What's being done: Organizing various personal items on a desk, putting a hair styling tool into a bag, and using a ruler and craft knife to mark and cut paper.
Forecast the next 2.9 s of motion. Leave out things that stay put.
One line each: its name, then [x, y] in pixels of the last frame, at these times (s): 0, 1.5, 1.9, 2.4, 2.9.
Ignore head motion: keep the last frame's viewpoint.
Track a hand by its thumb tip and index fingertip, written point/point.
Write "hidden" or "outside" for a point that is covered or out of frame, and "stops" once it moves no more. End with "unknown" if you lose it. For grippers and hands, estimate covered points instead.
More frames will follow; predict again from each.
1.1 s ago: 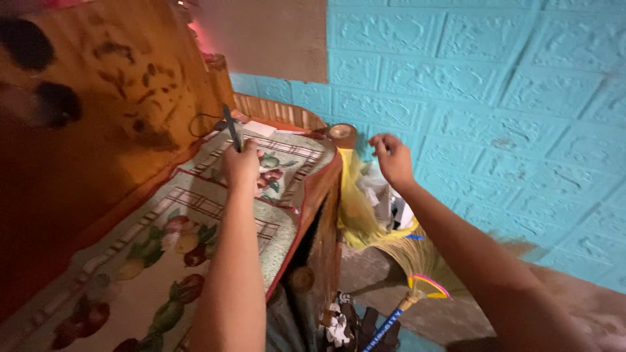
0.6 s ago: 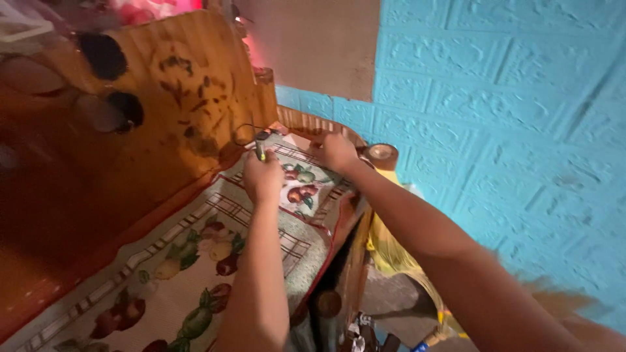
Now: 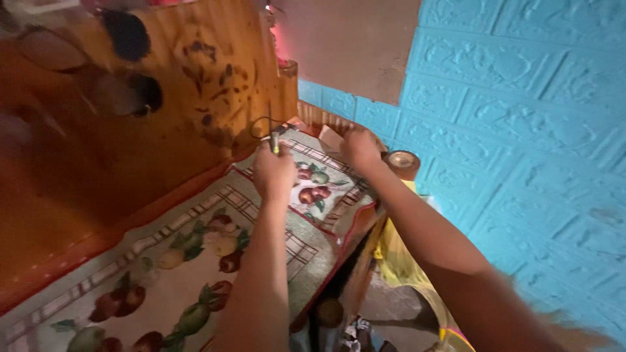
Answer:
dark craft knife with green slider: [275, 143] [254, 139] [241, 141] [241, 131] [252, 131]
short black looped cord: [268, 127] [268, 127] [268, 127] [274, 124] [285, 98]
left hand: [283, 143]/[279, 149] [274, 147]/[271, 149] [252, 141]/[243, 144] [253, 137]/[248, 145] [267, 132]/[257, 140]
right hand: [344, 140]/[350, 142] [403, 144]/[400, 144] [303, 134]/[305, 131] [289, 130]/[290, 117] [287, 109]/[283, 112]

